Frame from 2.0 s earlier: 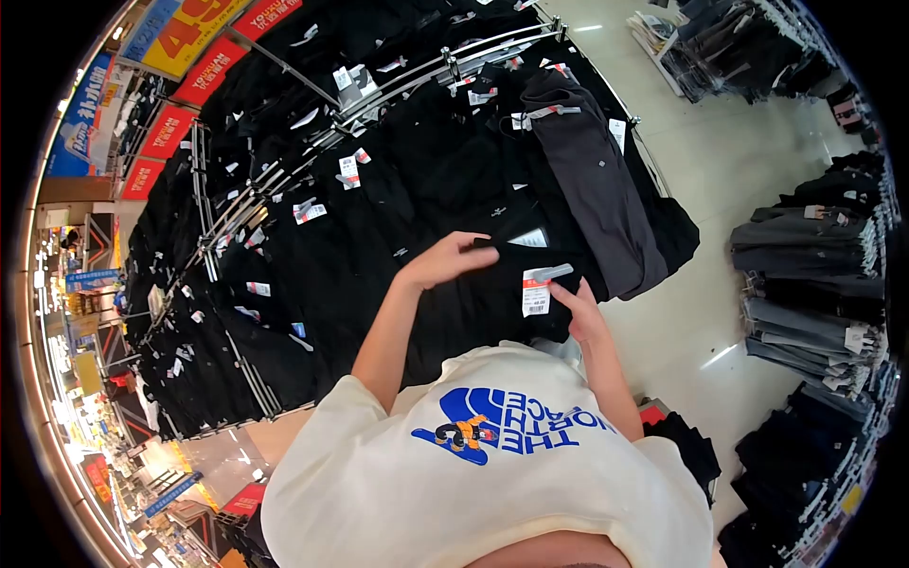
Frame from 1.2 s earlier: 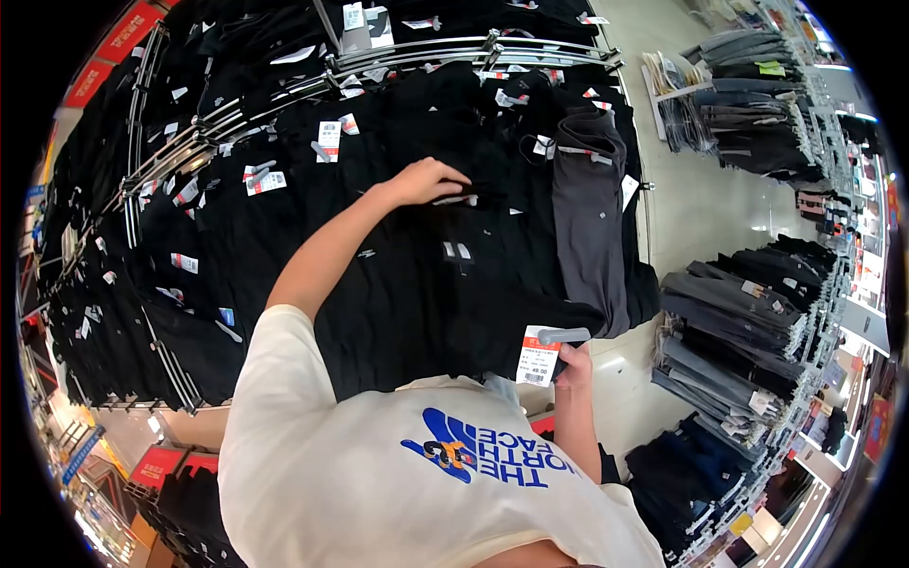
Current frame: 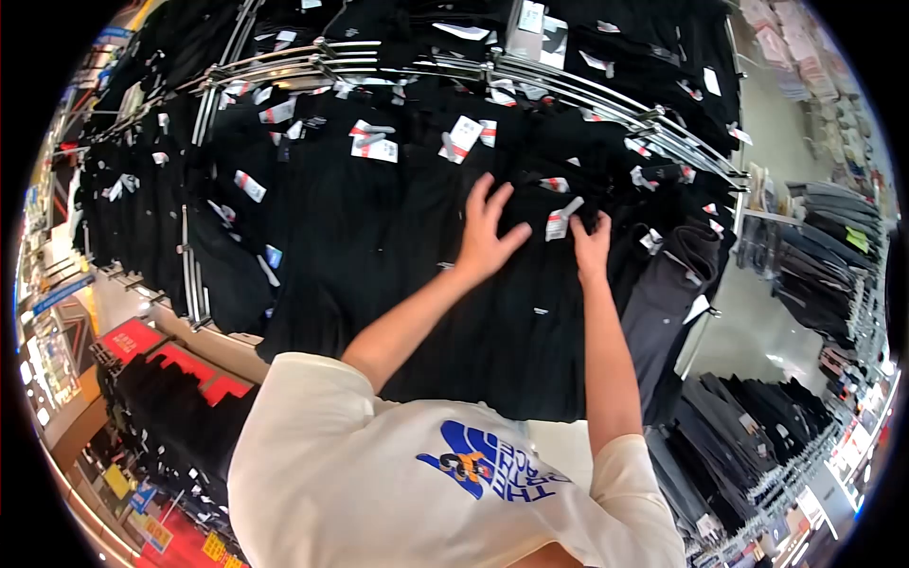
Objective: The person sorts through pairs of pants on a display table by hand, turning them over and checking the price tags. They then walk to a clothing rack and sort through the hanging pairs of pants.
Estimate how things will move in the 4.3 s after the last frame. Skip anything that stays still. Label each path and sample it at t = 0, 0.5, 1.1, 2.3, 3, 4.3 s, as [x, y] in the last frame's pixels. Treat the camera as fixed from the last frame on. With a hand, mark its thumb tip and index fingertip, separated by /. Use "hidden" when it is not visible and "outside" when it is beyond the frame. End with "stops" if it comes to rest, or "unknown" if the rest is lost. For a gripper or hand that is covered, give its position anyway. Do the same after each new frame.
black pants with small round logo: [543, 305] [550, 301] [540, 272] [526, 301] stops
left hand: [526, 230]/[509, 187] [541, 199]/[567, 165] [549, 195]/[569, 170] [503, 363]/[528, 339] [475, 420]/[484, 409] [344, 401]/[348, 390]
right hand: [571, 215]/[589, 207] [605, 195]/[616, 194] [602, 215]/[640, 209] [543, 395]/[557, 385] [537, 411]/[551, 394] [404, 398]/[405, 388]

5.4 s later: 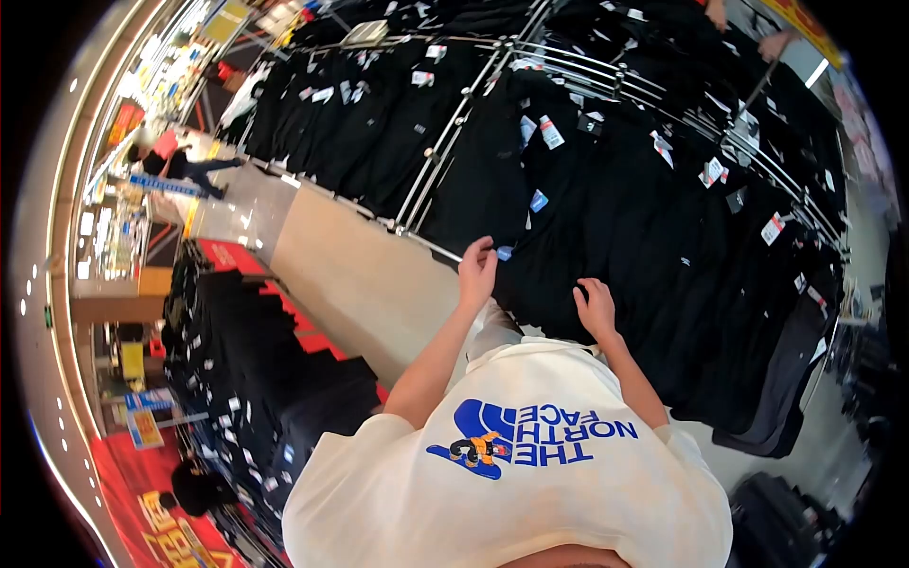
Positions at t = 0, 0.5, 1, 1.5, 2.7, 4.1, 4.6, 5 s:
black pants with gray security tag: [480, 192] [490, 191] [494, 188] [488, 201] [485, 217] [479, 238] [483, 240] [485, 244]
black pants with red-white tag: hidden hidden hidden [465, 151] [470, 166] [477, 188] [485, 194] [486, 200]
black pants with red-white tag: hidden hidden hidden [426, 93] [426, 93] [426, 93] [476, 141] [428, 119]
left hand: [493, 251]/[489, 237] [509, 139]/[478, 114] [494, 108]/[489, 96] [485, 213]/[498, 189] [463, 143]/[467, 138] [474, 117]/[486, 126] [514, 143]/[506, 131] [463, 152]/[473, 147]
right hand: [577, 289]/[581, 281] [540, 254]/[542, 247] [546, 281]/[551, 277] [503, 173]/[529, 170] [495, 206]/[506, 193] [486, 208]/[517, 209] [495, 224]/[529, 218] [491, 221]/[520, 213]

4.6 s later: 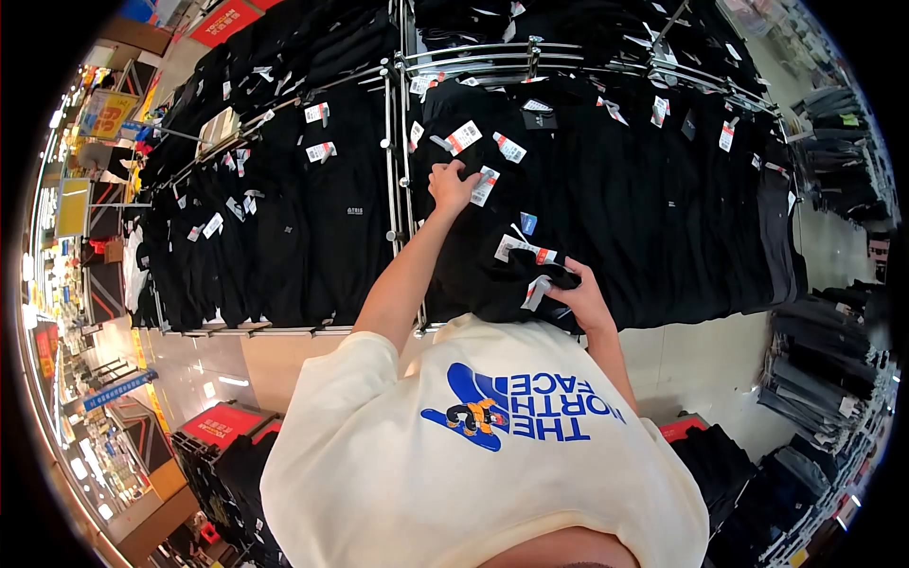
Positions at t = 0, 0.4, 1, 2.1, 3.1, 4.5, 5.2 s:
black pants with gray security tag: [508, 295] [514, 299] [505, 315] [524, 318] [520, 310] [524, 292] [542, 279]
black pants with red-white tag: [504, 260] [511, 266] [496, 289] [519, 290] [517, 280] [501, 262] [526, 243]
black pants with red-white tag: [469, 210] [466, 241] [465, 258] [475, 248] [483, 245] [462, 228] [459, 186]
black pants with large price tag: [457, 149] [457, 149] [457, 149] [476, 161] [462, 138] [462, 138] hidden
left hand: [479, 178]/[461, 169] [470, 233]/[474, 220] [461, 247]/[496, 237] [472, 184]/[480, 174] [485, 171]/[483, 154] [465, 190]/[471, 192] [446, 111]/[425, 94]
right hand: [541, 288]/[558, 259] [537, 289]/[548, 260] [524, 304]/[512, 278] [541, 307]/[537, 266] [547, 297]/[542, 249] [541, 271]/[541, 232] [561, 256]/[561, 227]

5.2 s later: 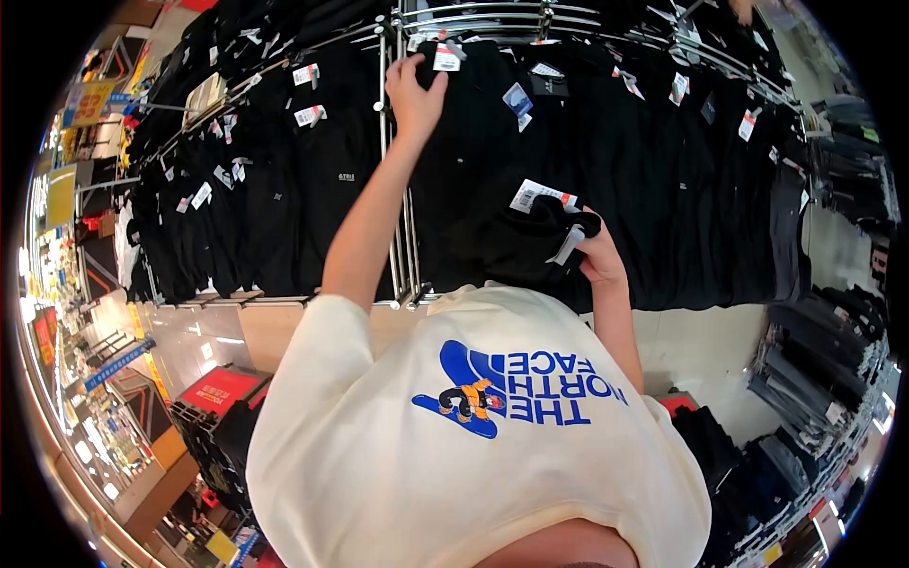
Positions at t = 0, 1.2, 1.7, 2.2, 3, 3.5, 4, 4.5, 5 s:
black pants with gray security tag: [543, 256] [528, 238] [538, 251] [531, 227] [460, 194] stops
black pants with red-white tag: [528, 220] [475, 187] [457, 142] [460, 129] hidden hidden hidden hidden hidden
black pants with red-white tag: [457, 156] [446, 107] hidden hidden hidden hidden hidden hidden hidden
left hand: [445, 74]/[422, 56] [463, 154]/[459, 140] [434, 47]/[428, 36] [481, 187]/[519, 198] [426, 234]/[408, 215] [418, 278]/[400, 259] [411, 269]/[398, 257] [411, 267]/[402, 260] [413, 268]/[403, 263]
right hand: [564, 238]/[567, 206] [562, 206]/[559, 193] [572, 231]/[564, 214] [570, 204]/[562, 191] [528, 165]/[529, 157] [559, 253]/[560, 246] [465, 275]/[465, 261] [463, 275]/[471, 259] [467, 272]/[477, 263]

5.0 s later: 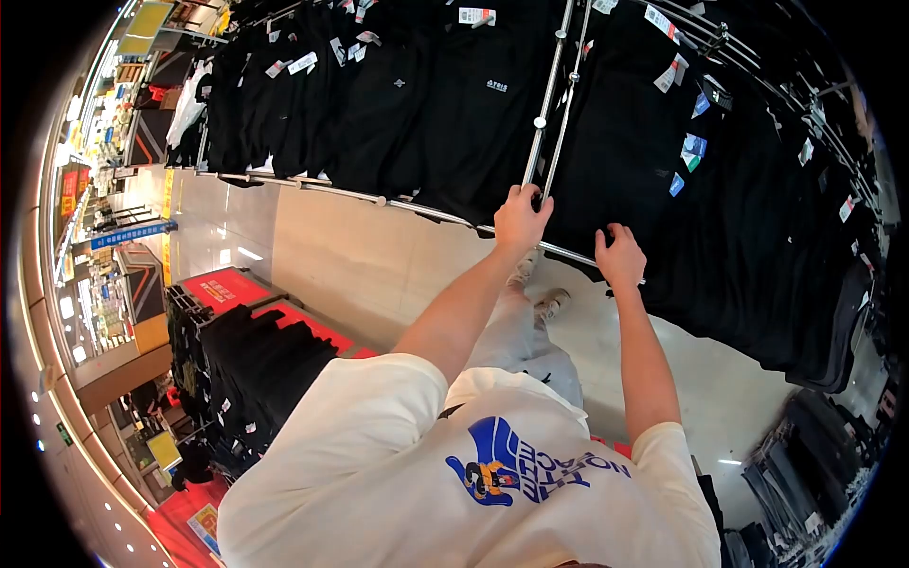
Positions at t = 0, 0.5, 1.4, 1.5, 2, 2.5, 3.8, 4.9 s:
black pants with white text logo: [476, 111] [476, 111] [476, 111] [476, 111] [476, 111] [476, 111] [435, 96] [424, 74]
left hand: [550, 201]/[536, 193] [549, 200]/[536, 194] [359, 155]/[358, 170] [357, 155]/[357, 170] [360, 156]/[359, 170] [360, 157]/[359, 169] [398, 92]/[431, 25] [370, 35]/[373, 29]
right hand: [602, 231]/[611, 227] [606, 229]/[611, 233] [567, 198]/[568, 202] [538, 178]/[549, 189] [527, 158]/[549, 173] [494, 43]/[511, 25] [407, 70]/[410, 65] [438, 57]/[450, 51]

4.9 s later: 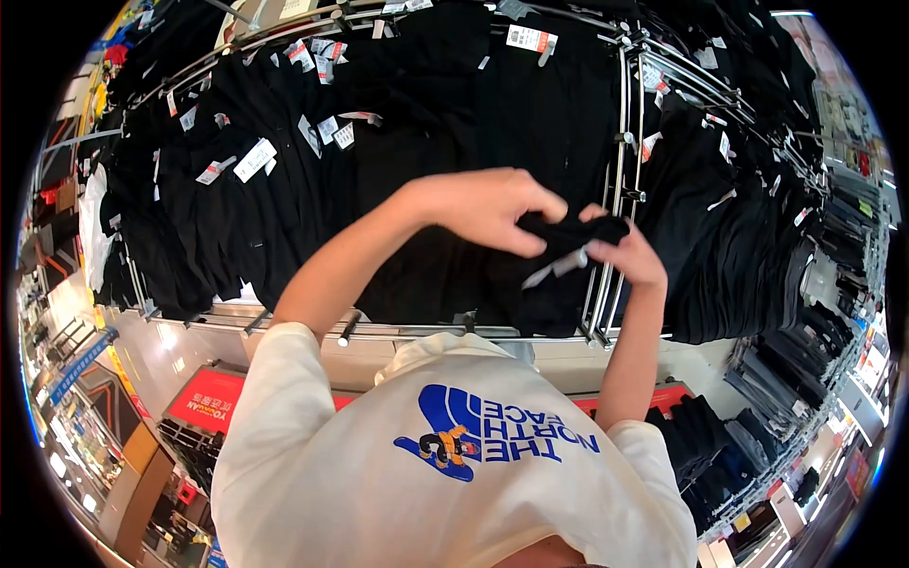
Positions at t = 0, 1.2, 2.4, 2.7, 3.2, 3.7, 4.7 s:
black pants with white text logo: [557, 256] [576, 181] stops
black pants with small winged logo: [412, 177] [412, 177] [422, 210] [424, 231] [386, 172] [392, 182] [392, 182]
left hand: [536, 247]/[525, 224] [382, 109]/[388, 81] [404, 142]/[381, 102] [397, 206]/[395, 156] [343, 75]/[311, 67] [423, 312]/[420, 293] [442, 327]/[442, 313]
right hand: [586, 250]/[579, 221] [531, 174]/[526, 164] [407, 123]/[447, 95] [424, 170]/[433, 152] [462, 65]/[472, 44] [542, 287]/[542, 279] [545, 307]/[550, 318]

